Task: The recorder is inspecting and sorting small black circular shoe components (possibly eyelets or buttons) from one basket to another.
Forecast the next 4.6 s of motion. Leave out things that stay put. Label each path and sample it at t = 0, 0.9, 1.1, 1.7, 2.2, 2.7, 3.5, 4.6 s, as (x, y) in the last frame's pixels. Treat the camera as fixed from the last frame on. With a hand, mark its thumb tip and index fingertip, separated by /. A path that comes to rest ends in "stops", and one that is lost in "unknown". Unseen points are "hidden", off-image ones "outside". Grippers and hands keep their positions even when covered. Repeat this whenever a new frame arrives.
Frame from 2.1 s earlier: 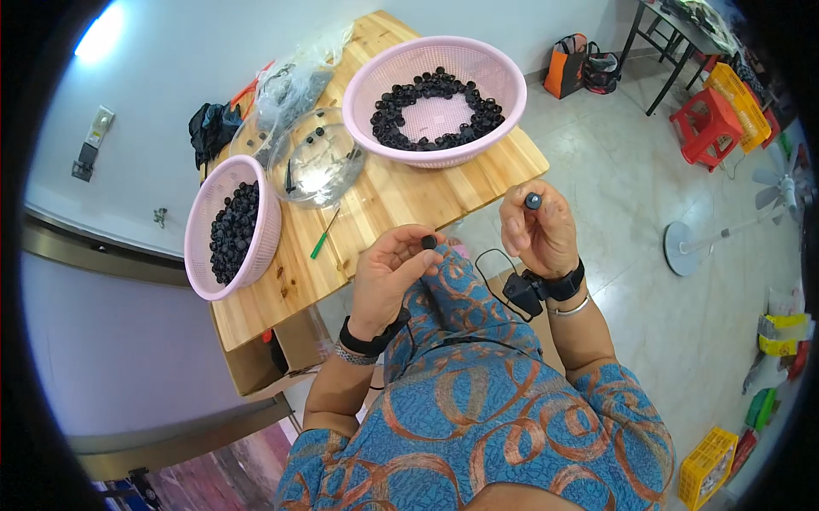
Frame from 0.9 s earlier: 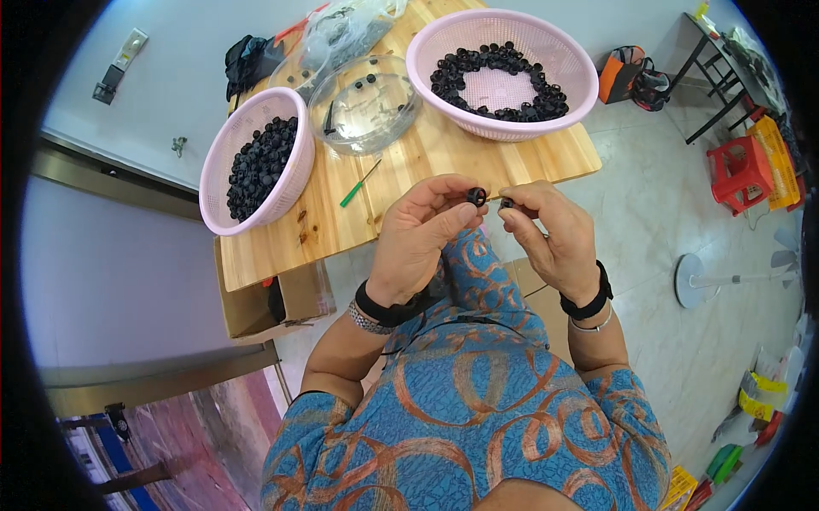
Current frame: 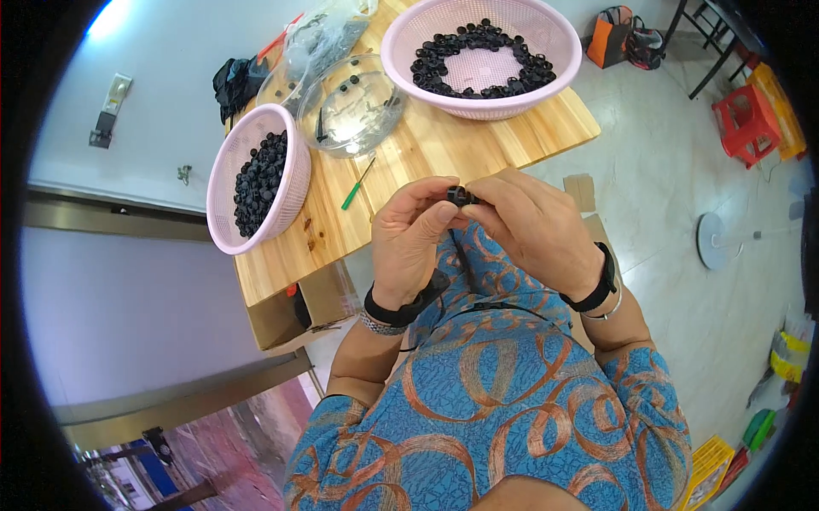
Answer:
black round plastic housing: (457, 195) (457, 192) (462, 194) (468, 206) (469, 205) (474, 216) (479, 240) hidden
left hand: (444, 206)/(448, 181) (437, 200)/(450, 178) (440, 201)/(454, 179) (453, 216)/(454, 192) (458, 217)/(455, 195) (461, 228)/(462, 206) (464, 243)/(477, 227) (212, 186)/(217, 171)
right hand: (478, 213)/(485, 192) (493, 221)/(491, 202) (492, 220)/(491, 200) (497, 229)/(500, 212) (490, 224)/(492, 203) (488, 230)/(498, 212) (482, 258)/(491, 235) (521, 187)/(523, 164)

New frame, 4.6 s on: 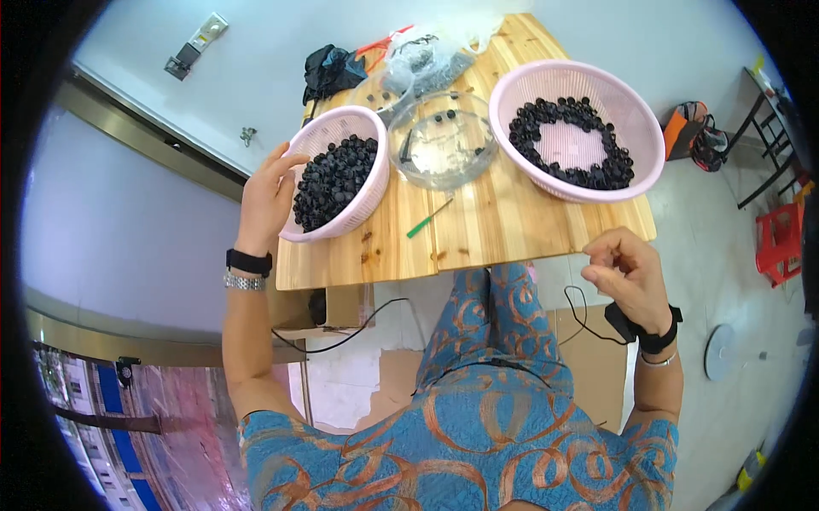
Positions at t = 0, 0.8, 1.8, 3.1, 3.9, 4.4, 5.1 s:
small black plastic insert: hidden hidden (394, 82) (412, 283) (415, 218) (447, 225) (459, 224)
tiny metal spring: hidden hidden hidden hidden (421, 203) (451, 225) hidden
left hand: (290, 168)/(299, 155) (378, 121)/(379, 111) (388, 85)/(398, 76) (403, 286)/(410, 274) (403, 228)/(409, 212) (434, 237)/(439, 216) (446, 235)/(457, 213)
right hand: (582, 275)/(589, 255) (566, 285)/(574, 269) (541, 270)/(552, 253) (437, 150)/(442, 151) (446, 190)/(439, 193) (465, 226)/(458, 218) (496, 228)/(488, 219)

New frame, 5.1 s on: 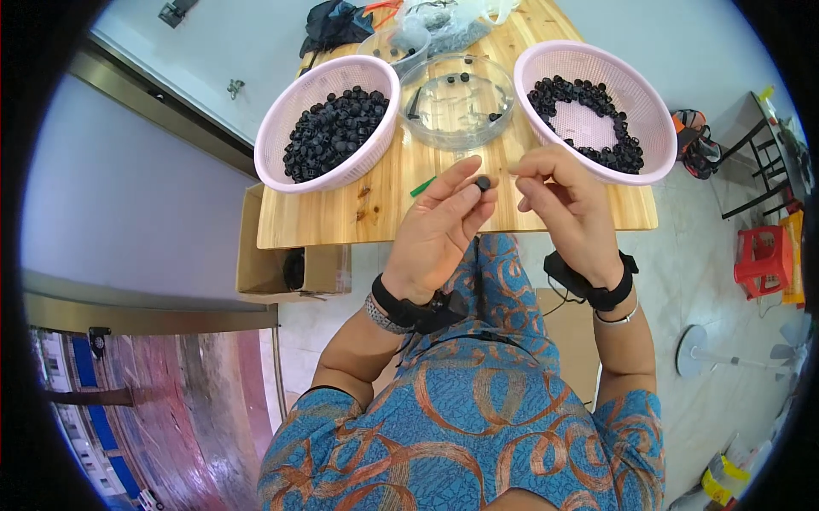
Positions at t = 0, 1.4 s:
small black plastic insert: (482, 183) (517, 197)
left hand: (468, 193)/(480, 172) (494, 199)/(504, 187)

